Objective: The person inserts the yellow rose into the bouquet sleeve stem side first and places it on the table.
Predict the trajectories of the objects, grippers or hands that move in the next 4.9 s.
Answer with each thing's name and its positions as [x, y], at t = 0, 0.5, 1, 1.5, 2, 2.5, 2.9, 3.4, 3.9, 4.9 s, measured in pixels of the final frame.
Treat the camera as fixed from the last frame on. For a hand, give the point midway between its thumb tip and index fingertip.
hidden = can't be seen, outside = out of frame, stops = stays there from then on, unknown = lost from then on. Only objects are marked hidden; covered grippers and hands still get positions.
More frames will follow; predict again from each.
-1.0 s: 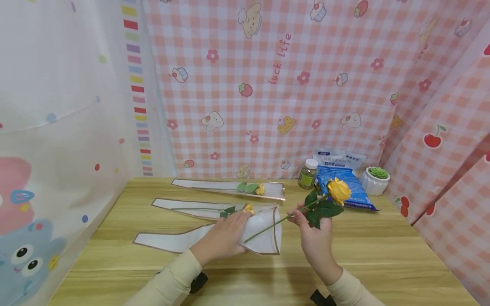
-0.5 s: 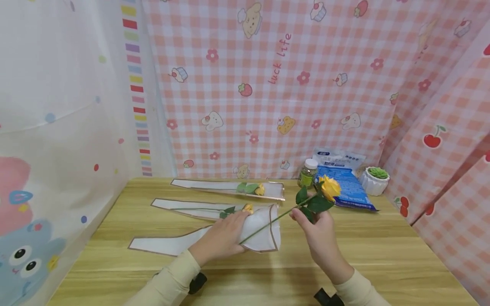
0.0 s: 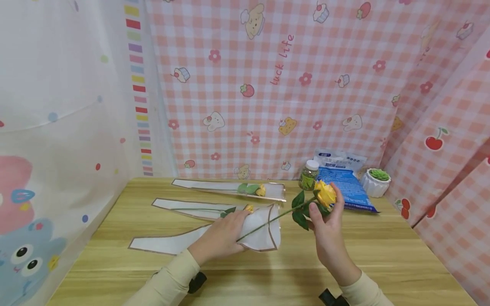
yellow rose: [325, 195] [322, 200] [311, 205] [306, 201] [309, 199] [306, 200] [298, 203] [292, 206] [284, 212] [274, 222]
right hand: [318, 190] [312, 193] [303, 198] [302, 196] [301, 194] [299, 196] [292, 200] [285, 203] [279, 210] [276, 225]

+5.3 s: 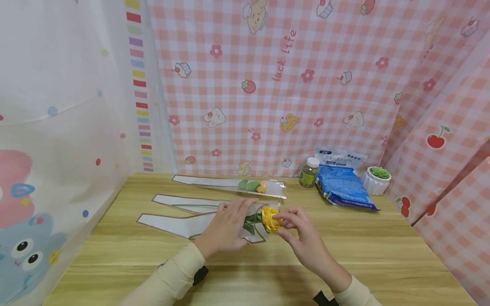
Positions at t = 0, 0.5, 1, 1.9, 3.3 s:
yellow rose: [269, 219] [265, 222] [260, 224] [255, 229] [255, 232]
right hand: [272, 221] [270, 221] [264, 223] [254, 235] [264, 227]

